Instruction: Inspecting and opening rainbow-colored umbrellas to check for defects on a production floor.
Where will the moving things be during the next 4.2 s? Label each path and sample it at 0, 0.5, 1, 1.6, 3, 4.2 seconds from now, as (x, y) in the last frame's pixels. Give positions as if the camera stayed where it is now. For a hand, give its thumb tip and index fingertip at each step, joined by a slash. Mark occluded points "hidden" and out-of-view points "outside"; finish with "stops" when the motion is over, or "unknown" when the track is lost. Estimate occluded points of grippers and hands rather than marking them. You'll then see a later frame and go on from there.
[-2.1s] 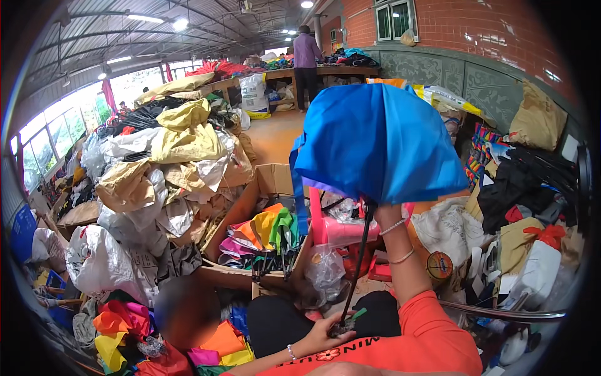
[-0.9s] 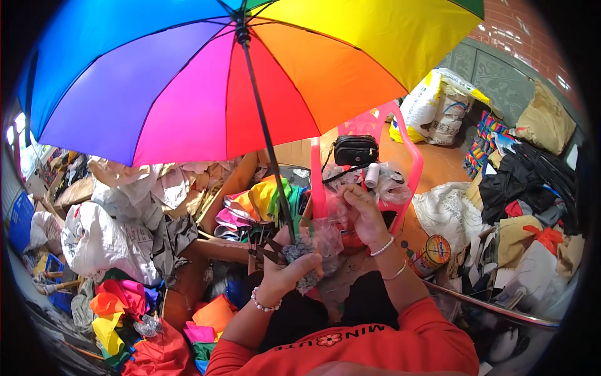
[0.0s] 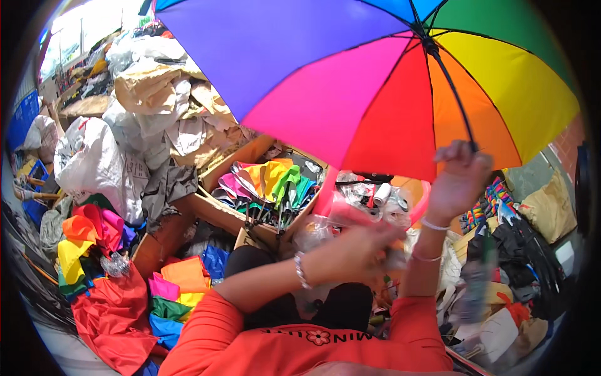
rainbow umbrella: (404, 66) (328, 183) (304, 216) (311, 223) (336, 206) (337, 194)
small thread snips: (390, 250) (289, 297) (286, 317) (285, 325) (278, 326) (262, 285)
needle with pink thread: hidden hidden (376, 167) hidden hidden (303, 258)
left hand: (388, 262)/(401, 241) (276, 290)/(274, 284) (272, 313)/(275, 305) (278, 322)/(291, 307) (278, 328)/(287, 319) (279, 290)/(292, 293)
right hand: (475, 161)/(474, 160) (418, 108)/(411, 94) (395, 150)/(396, 131) (309, 345)/(310, 323) (298, 346)/(289, 336) (307, 262)/(303, 264)

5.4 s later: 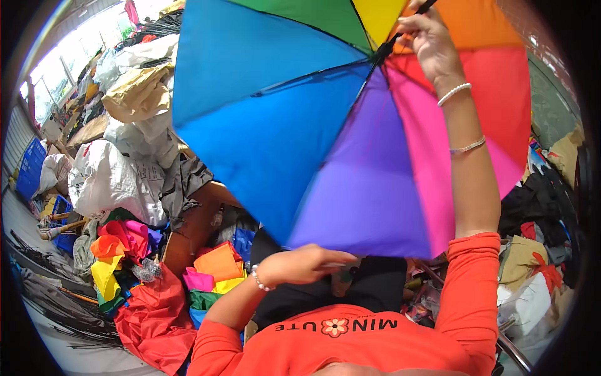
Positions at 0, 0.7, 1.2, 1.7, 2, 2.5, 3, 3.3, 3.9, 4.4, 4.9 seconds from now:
rainbow umbrella: (362, 94) (361, 180) (351, 215) (346, 221) (347, 217) (347, 206) (346, 207) (346, 211) (346, 200) (347, 196) (348, 191)
small thread snips: (332, 266) (298, 298) (326, 251) (320, 242) (326, 214) (324, 208) (321, 208) (323, 208) (311, 199) (317, 205) (320, 208)
needle with pink thread: hidden hidden hidden (385, 202) (381, 205) (365, 212) (344, 209) (340, 216) (334, 208) (334, 211) (352, 209)
left hand: (330, 275)/(351, 260) (289, 288)/(300, 275) (316, 253)/(309, 250) (316, 254)/(312, 253) (329, 225)/(324, 222) (337, 220)/(334, 215) (332, 218)/(330, 215) (325, 215)/(330, 210) (320, 207)/(321, 211) (327, 211)/(326, 213) (333, 220)/(328, 213)
right hand: (404, 16)/(405, 7) (383, 90)/(384, 76) (377, 122)/(382, 93) (407, 166)/(410, 147) (388, 166)/(387, 157) (362, 197)/(359, 195) (350, 214)/(352, 210) (347, 219)/(348, 216) (343, 214)/(344, 209) (342, 214)/(343, 214) (350, 197)/(348, 196)

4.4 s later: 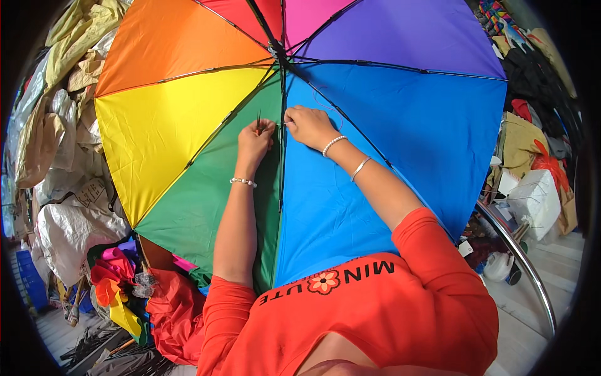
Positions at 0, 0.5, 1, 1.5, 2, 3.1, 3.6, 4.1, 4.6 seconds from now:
rainbow umbrella: (291, 99) (289, 93) (289, 93) (289, 90) stops
small thread snips: (258, 125) (263, 126) (264, 127) (248, 122) (272, 132) (255, 123) stops
needle with pink thread: (282, 123) (300, 117) (281, 92) (307, 100) (300, 113) stops
left hand: (272, 127)/(272, 130) (284, 136)/(275, 128) (283, 132)/(276, 127) (264, 123)/(268, 126) (286, 134)/(281, 130) (265, 126)/(268, 130) (264, 124)/(266, 124) (266, 127)/(269, 130) (270, 128)/(272, 130)
right hand: (293, 123)/(294, 123) (292, 103)/(290, 101) (284, 72)/(276, 72) (327, 87)/(323, 87) (303, 99)/(301, 98) (295, 125)/(295, 118) (297, 127)/(296, 118) unknown

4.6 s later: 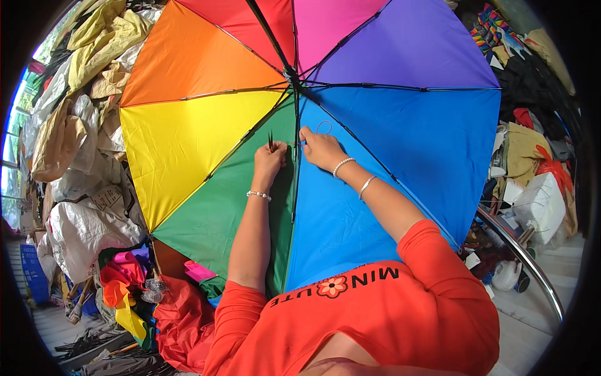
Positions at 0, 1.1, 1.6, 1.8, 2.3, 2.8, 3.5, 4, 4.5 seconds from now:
small thread snips: (270, 142) (282, 146) (282, 143) (285, 145) (286, 146) (284, 144) (274, 142) stops
needle with pink thread: (310, 133) (320, 118) (358, 127) (331, 131) (304, 141) (299, 142) stops
left hand: (284, 147)/(286, 149) (299, 156)/(294, 148) (300, 153)/(294, 143) (300, 156)/(294, 146) (303, 156)/(296, 149) (292, 146)/(294, 146) (284, 143)/(285, 148) stops
right hand: (309, 147)/(308, 140) (344, 96)/(349, 98) (404, 93)/(407, 96) (360, 110)/(365, 109) (312, 145)/(312, 141) stops

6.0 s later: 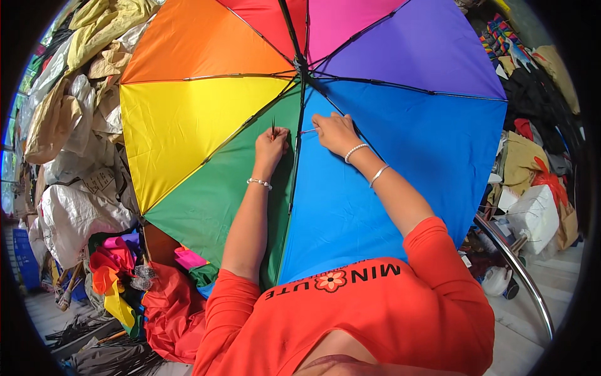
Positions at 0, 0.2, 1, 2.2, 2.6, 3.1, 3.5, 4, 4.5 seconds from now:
rainbow umbrella: (305, 103) (306, 105) (307, 101) (300, 81) (308, 86) (308, 104) (306, 104) (308, 102) (306, 91)
small thread snips: (273, 131) (274, 130) (271, 128) (272, 131) (291, 132) (293, 138) (256, 128) (269, 127) (304, 133)
needle with pink thread: (308, 132) (309, 130) (306, 134) (292, 123) (321, 113) (328, 106) (291, 126) (308, 113) (321, 112)
left hand: (285, 132)/(288, 134) (285, 132)/(288, 135) (283, 128)/(287, 136) (283, 127)/(282, 126) (308, 141)/(289, 125) (301, 140)/(297, 130) (274, 124)/(278, 123) (285, 127)/(288, 129) (302, 133)/(301, 130)
right hand: (320, 129)/(321, 130) (321, 129)/(321, 130) (317, 130)/(319, 133) (298, 119)/(299, 120) (346, 76)/(339, 81) (356, 68)/(354, 72) (299, 131)/(298, 133) (315, 99)/(312, 100) (356, 76)/(353, 74)

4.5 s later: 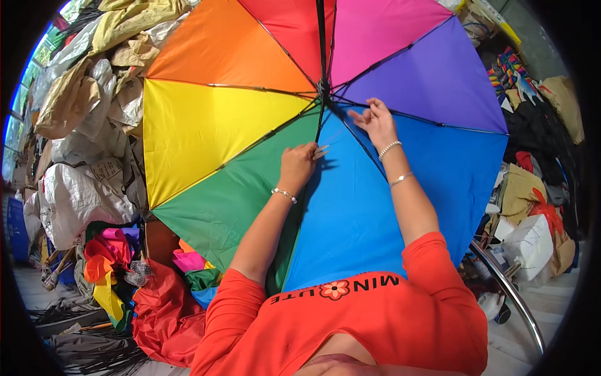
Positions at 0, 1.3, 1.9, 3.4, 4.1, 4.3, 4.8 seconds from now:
rainbow umbrella: (324, 113) (318, 116) (317, 124) (324, 121) (322, 114) (324, 112) (322, 117)
small thread snips: (318, 152) (277, 139) (321, 148) (290, 142) (315, 150) (307, 147) (310, 151)
needle with pink thread: (335, 134) (307, 148) (354, 144) (323, 135) (347, 143) (347, 143) (357, 135)
left hand: (316, 152)/(315, 149) (293, 138)/(297, 140) (317, 153)/(316, 145) (304, 145)/(304, 150) (311, 155)/(310, 151) (308, 151)/(305, 143) (312, 154)/(311, 145)
right hand: (372, 104)/(369, 101) (315, 150)/(312, 154) (381, 124)/(379, 128) (342, 100)/(340, 100) (369, 125)/(368, 125) (369, 127)/(368, 128) (380, 103)/(377, 104)

